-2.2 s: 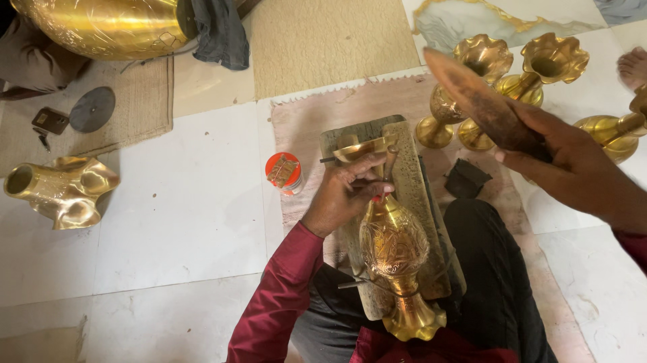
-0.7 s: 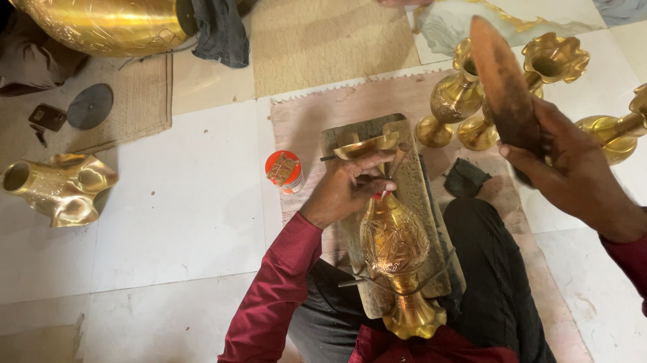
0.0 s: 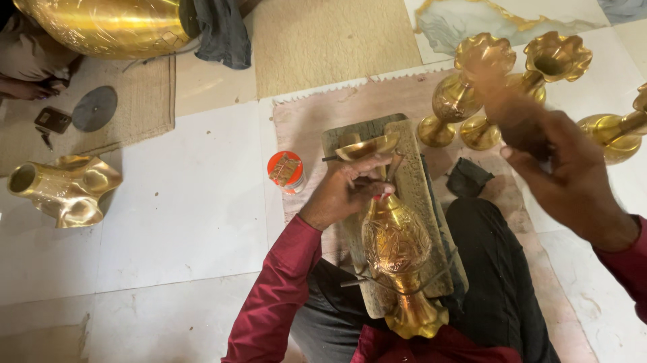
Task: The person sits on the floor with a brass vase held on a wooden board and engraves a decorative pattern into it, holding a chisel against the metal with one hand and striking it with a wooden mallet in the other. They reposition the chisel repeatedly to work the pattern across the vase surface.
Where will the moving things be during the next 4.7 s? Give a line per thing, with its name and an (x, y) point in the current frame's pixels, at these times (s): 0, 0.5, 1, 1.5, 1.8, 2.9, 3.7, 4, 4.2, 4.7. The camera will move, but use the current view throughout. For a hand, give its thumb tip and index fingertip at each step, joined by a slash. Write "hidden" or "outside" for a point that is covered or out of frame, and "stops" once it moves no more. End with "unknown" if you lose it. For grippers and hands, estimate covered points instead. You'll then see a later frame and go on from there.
wooden mallet: (511, 113) (455, 120) (426, 110) (424, 106) (448, 80) (428, 114) (386, 113) (359, 120) (400, 103) (430, 87)
metal chisel: (390, 173) (378, 166) (377, 165) (378, 163) (377, 162) (326, 171) (328, 196) (321, 192) (360, 170) (372, 164)
left hand: (389, 192)/(395, 157) (381, 183)/(375, 151) (383, 180)/(372, 146) (384, 179)/(371, 143) (383, 179)/(373, 143) (348, 178)/(318, 158) (352, 198)/(319, 183) (343, 196)/(312, 182) (372, 182)/(360, 161) (376, 181)/(368, 148)
right hand: (508, 155)/(515, 106) (490, 154)/(477, 103) (482, 124)/(447, 84) (482, 122)/(453, 80) (483, 129)/(460, 83) (434, 155)/(440, 137) (366, 145)/(370, 131) (364, 156)/(374, 140) (406, 147)/(421, 144) (469, 134)/(466, 80)

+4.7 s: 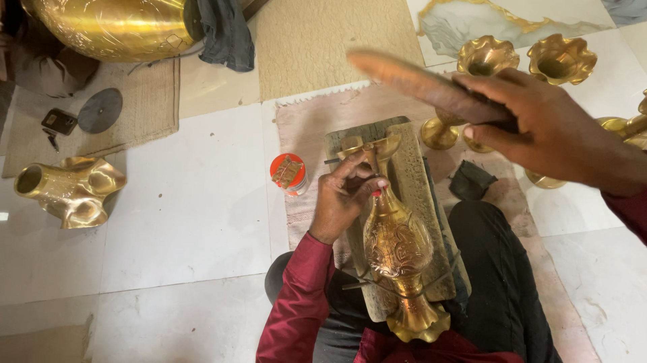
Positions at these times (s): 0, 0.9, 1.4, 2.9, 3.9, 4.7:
wooden mallet: (433, 90) (432, 116) (455, 89) (438, 119) (448, 129) (456, 129)
metal chisel: (374, 166) (379, 165) (380, 165) (381, 165) (388, 169) (390, 171)
left hand: (379, 184)/(370, 150) (382, 181)/(373, 146) (384, 182)/(374, 145) (381, 183)/(374, 148) (387, 188)/(388, 153) (387, 189)/(391, 153)
right hand: (471, 137)/(468, 83) (500, 130)/(459, 101) (498, 128)/(480, 75) (510, 132)/(468, 103) (515, 136)/(479, 107) (525, 137)/(492, 110)

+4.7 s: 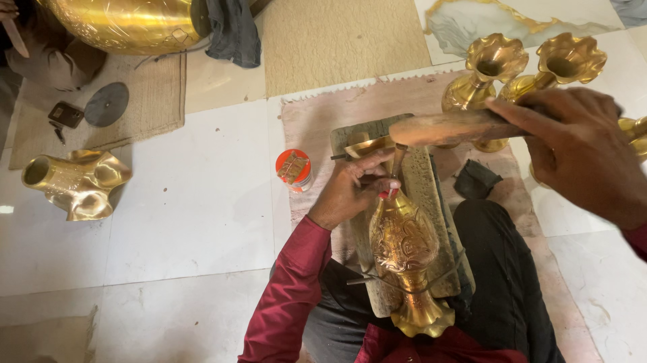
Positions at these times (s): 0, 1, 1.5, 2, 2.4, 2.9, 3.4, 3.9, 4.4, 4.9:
wooden mallet: (463, 126) (483, 132) (509, 104) (517, 106) (498, 129) (504, 134) (504, 137) (484, 144) (460, 120) (490, 75)
metal chisel: (395, 168) (398, 169) (410, 159) (414, 157) (415, 156) (417, 158) (417, 158) (411, 160) (394, 157) (395, 157)
left hand: (392, 186)/(397, 150) (399, 184)/(403, 151) (406, 181)/(408, 141) (411, 179)/(412, 139) (411, 180)/(415, 141) (409, 179)/(418, 139) (410, 179)/(421, 138) (407, 178)/(415, 140) (396, 178)/(389, 145) (398, 177)/(390, 143)
right hand: (532, 135)/(500, 107) (514, 168)/(504, 120) (521, 155)/(520, 113) (523, 156)/(522, 114) (531, 158)/(518, 119) (521, 164)/(515, 120) (520, 170)/(513, 127) (522, 174)/(512, 134) (513, 144)/(490, 106) (515, 122)/(511, 65)

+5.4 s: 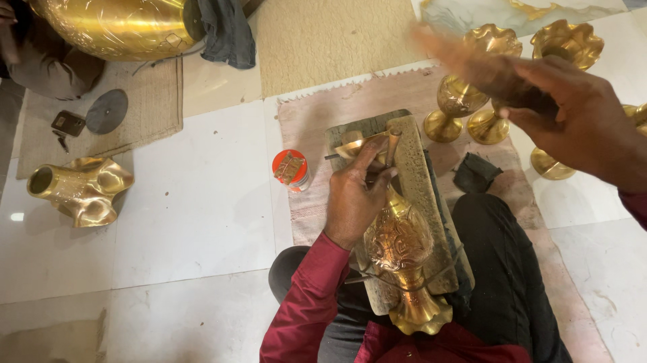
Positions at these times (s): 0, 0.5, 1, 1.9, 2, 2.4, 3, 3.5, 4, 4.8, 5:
wooden mallet: (485, 71) (494, 58) (495, 61) (488, 82) (455, 111) (493, 151) (536, 169) (520, 172) (504, 163) (496, 157) (499, 144)
metal chisel: (390, 154) (390, 154) (389, 153) (388, 154) (387, 155) (410, 161) (431, 167) (434, 165) (428, 159) (403, 153) (403, 153)
left hand: (393, 173)/(386, 137) (394, 173)/(384, 137) (393, 173)/(383, 135) (393, 172)/(379, 135) (392, 173)/(382, 138) (407, 177)/(414, 146) (414, 183)/(437, 148) (415, 181)/(401, 175) (420, 176)/(412, 159) (402, 176)/(402, 135) (402, 174)/(404, 131)
right hand: (512, 117)/(502, 64) (514, 108)/(517, 56) (514, 108)/(515, 57) (512, 112)/(502, 60) (516, 117)/(488, 91) (506, 199)/(505, 164) (527, 214)/(542, 172) (521, 209)/(527, 170) (530, 207)/(527, 159) (521, 197)/(517, 152) (537, 175)/(526, 132)

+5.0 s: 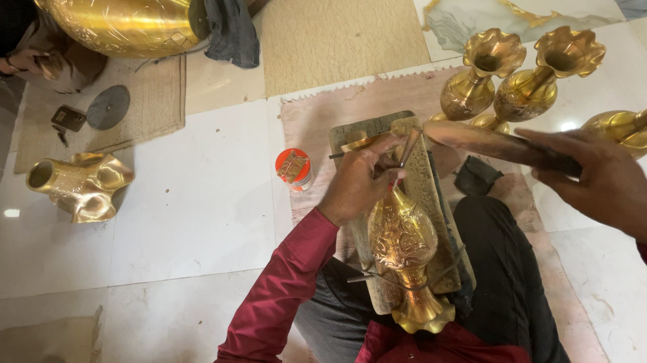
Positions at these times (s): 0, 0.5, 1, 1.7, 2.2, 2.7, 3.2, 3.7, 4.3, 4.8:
wooden mallet: (500, 147) (488, 129) (509, 122) (513, 114) (524, 99) (490, 134) (489, 139) (492, 137) (494, 137) (437, 199)
metal chisel: (406, 153) (407, 155) (407, 156) (407, 158) (408, 159) (411, 159) (413, 156) (412, 152) (420, 150) (342, 180)
left hand: (405, 174)/(408, 132) (403, 176)/(408, 139) (402, 177)/(407, 139) (403, 179)/(409, 140) (403, 178)/(414, 141) (404, 179)/(416, 141) (404, 176)/(413, 141) (403, 169)/(414, 132) (405, 170)/(417, 132) (351, 188)/(336, 171)
right hand: (537, 178)/(527, 135) (531, 157)/(515, 114) (532, 157)/(526, 109) (529, 151)/(536, 113) (523, 154)/(529, 111) (537, 158)/(524, 123) (534, 169)/(522, 128) (517, 175)/(517, 128) (536, 174)/(528, 129) (417, 252)/(430, 227)

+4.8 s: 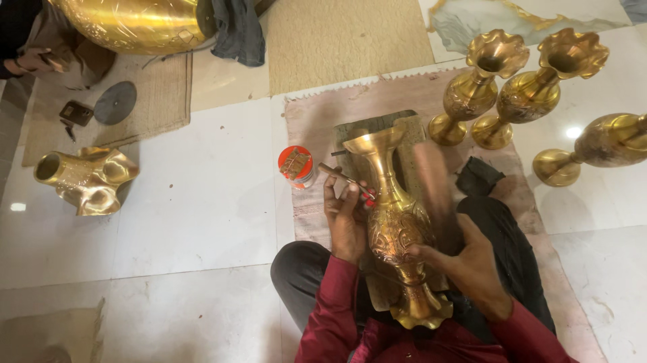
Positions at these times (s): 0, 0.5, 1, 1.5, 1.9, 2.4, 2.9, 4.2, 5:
wooden mallet: (438, 199) (424, 190) (425, 195) (466, 158) (487, 147) (509, 158) (504, 146) (496, 134) (495, 139)
metal chisel: (344, 178) (344, 176) (345, 174) (392, 151) (417, 156) (428, 153) (428, 151) (416, 159) (402, 152)
left hand: (353, 186)/(338, 169) (352, 180)/(343, 162) (355, 182)/(340, 164) (394, 171)/(390, 142) (411, 173)/(419, 146) (417, 173)/(428, 144) (417, 172)/(418, 151) (409, 175)/(422, 146) (402, 174)/(401, 142)
right hand: (417, 251)/(430, 226) (401, 246)/(426, 215) (421, 233)/(420, 223) (487, 203)/(480, 168) (504, 189)/(508, 145) (520, 198)/(526, 158) (523, 185)/(525, 140) (543, 168)/(530, 129) (526, 178)/(523, 129)

